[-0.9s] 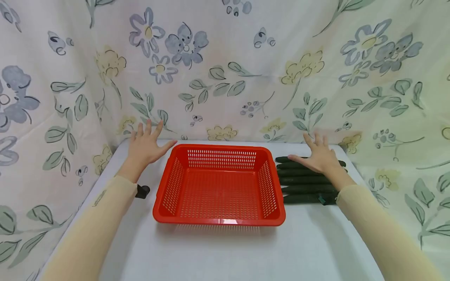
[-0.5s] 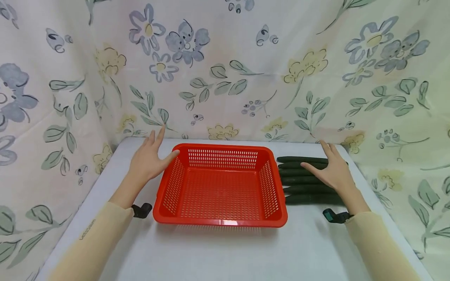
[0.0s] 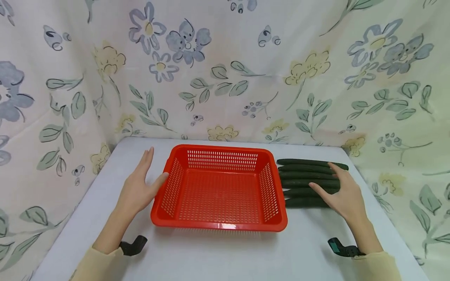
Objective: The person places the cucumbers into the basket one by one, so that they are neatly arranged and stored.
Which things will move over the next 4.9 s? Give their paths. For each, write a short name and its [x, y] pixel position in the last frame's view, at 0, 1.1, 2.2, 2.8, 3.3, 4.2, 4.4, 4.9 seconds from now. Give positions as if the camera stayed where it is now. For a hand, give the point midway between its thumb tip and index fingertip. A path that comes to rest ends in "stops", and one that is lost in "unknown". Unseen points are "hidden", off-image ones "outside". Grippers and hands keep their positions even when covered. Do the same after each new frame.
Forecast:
dark green cucumber: [321, 202] [321, 202] [321, 202] [322, 203] [321, 203] [321, 204] [321, 203] [324, 194]
left hand: [158, 161] [167, 196] [168, 200] stops
right hand: [322, 175] [332, 205] [323, 209] [324, 205] [326, 206] [328, 207] [328, 206] [333, 197]

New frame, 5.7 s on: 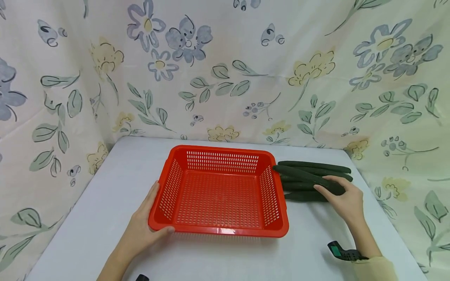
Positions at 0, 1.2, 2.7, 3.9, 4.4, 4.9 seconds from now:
dark green cucumber: [314, 180] [265, 144] [217, 146] [221, 165] [219, 171] [219, 173]
right hand: [322, 183] [275, 146] [223, 147] [223, 166] [222, 172] [223, 176]

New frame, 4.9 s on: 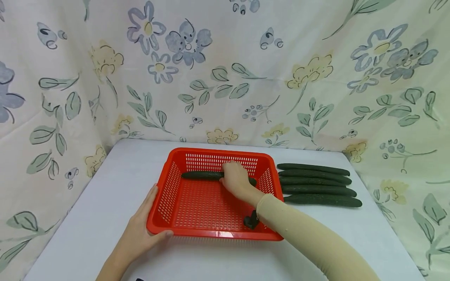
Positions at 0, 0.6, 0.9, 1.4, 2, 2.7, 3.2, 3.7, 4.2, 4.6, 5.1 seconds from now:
right hand: [222, 178] [222, 172] [230, 164] [259, 164] [292, 180] [316, 189] [329, 195] [325, 200] [324, 202] stops

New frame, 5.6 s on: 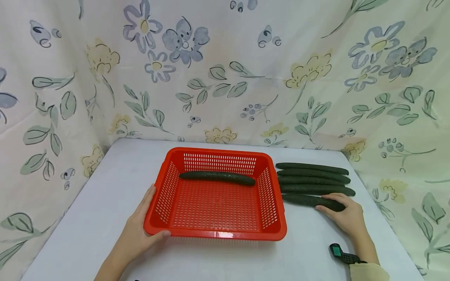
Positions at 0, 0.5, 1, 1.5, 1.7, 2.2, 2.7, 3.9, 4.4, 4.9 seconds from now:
dark green cucumber: [319, 202] [318, 198] [318, 189] [313, 175] [306, 165] [275, 148] [249, 141] [218, 167] [216, 173] [215, 176]
right hand: [321, 203] [322, 202] [324, 193] [318, 177] [311, 168] [283, 151] [254, 142] [218, 167] [216, 174] [215, 179]

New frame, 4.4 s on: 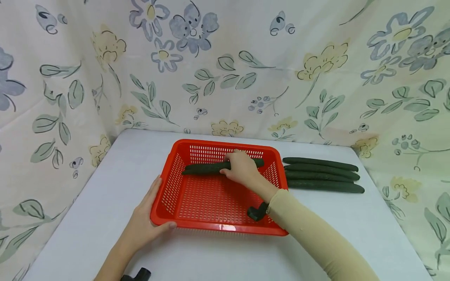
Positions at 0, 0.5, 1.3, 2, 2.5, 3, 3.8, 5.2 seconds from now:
dark green cucumber: [223, 167] [221, 170] [222, 177] stops
right hand: [222, 168] [221, 173] [228, 179] [229, 176] [253, 157] [297, 165] [333, 183] [326, 190]

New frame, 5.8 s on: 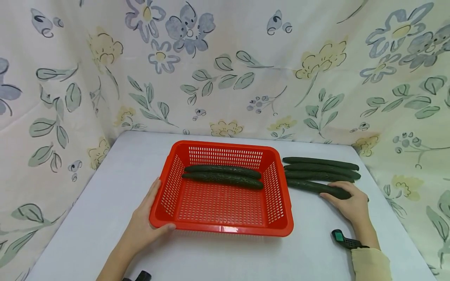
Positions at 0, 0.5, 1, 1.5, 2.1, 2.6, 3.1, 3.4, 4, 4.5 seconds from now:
dark green cucumber: [327, 189] [330, 187] [332, 176] [329, 172] [329, 159] [298, 138] [251, 131] [232, 136] [225, 159] [221, 173]
right hand: [326, 191] [328, 189] [335, 179] [329, 174] [333, 161] [303, 138] [257, 131] [235, 136] [220, 159] [217, 174]

